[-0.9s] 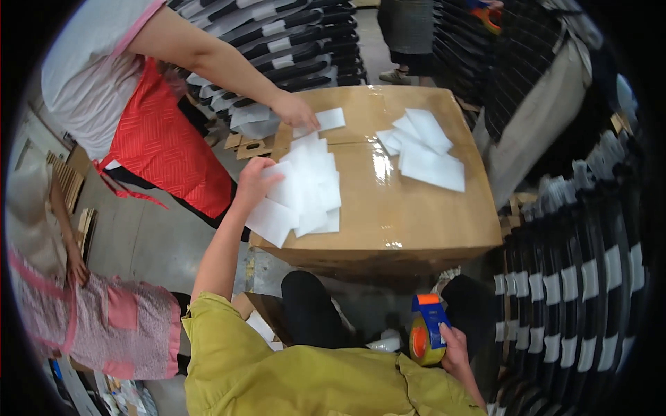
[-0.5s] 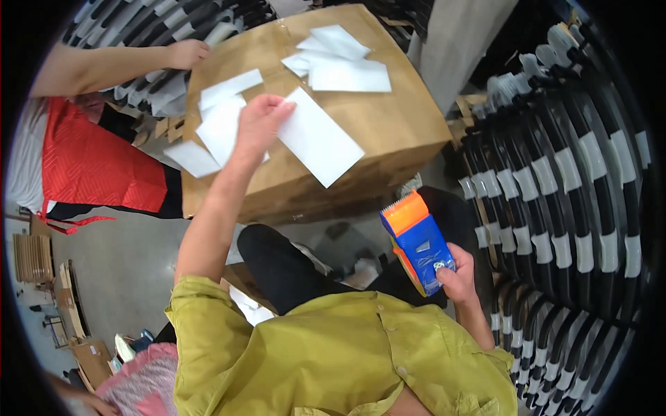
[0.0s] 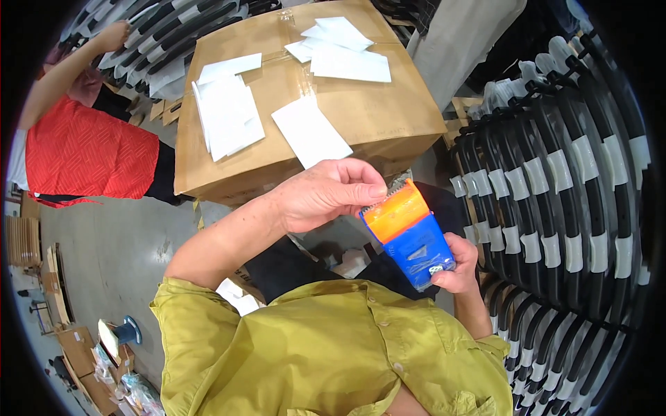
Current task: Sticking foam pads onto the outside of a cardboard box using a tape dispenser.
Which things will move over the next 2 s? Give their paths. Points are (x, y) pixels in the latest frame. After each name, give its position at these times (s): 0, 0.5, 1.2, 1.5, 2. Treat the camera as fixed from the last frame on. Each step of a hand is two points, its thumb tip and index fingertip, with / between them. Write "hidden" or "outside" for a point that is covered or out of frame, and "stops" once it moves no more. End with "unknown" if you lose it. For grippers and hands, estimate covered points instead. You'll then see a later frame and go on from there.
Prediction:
blue and orange tape dispenser: (409, 235) (426, 112) (387, 181) (381, 128) (365, 221)
left hand: (382, 186)/(384, 190) (374, 50)/(387, 64) (328, 117)/(348, 133) (315, 67)/(329, 82) (332, 150)/(339, 166)
right hand: (429, 276)/(427, 249) (464, 131)/(446, 130) (414, 199)/(405, 193) (428, 117)/(400, 127) (383, 244)/(378, 233)

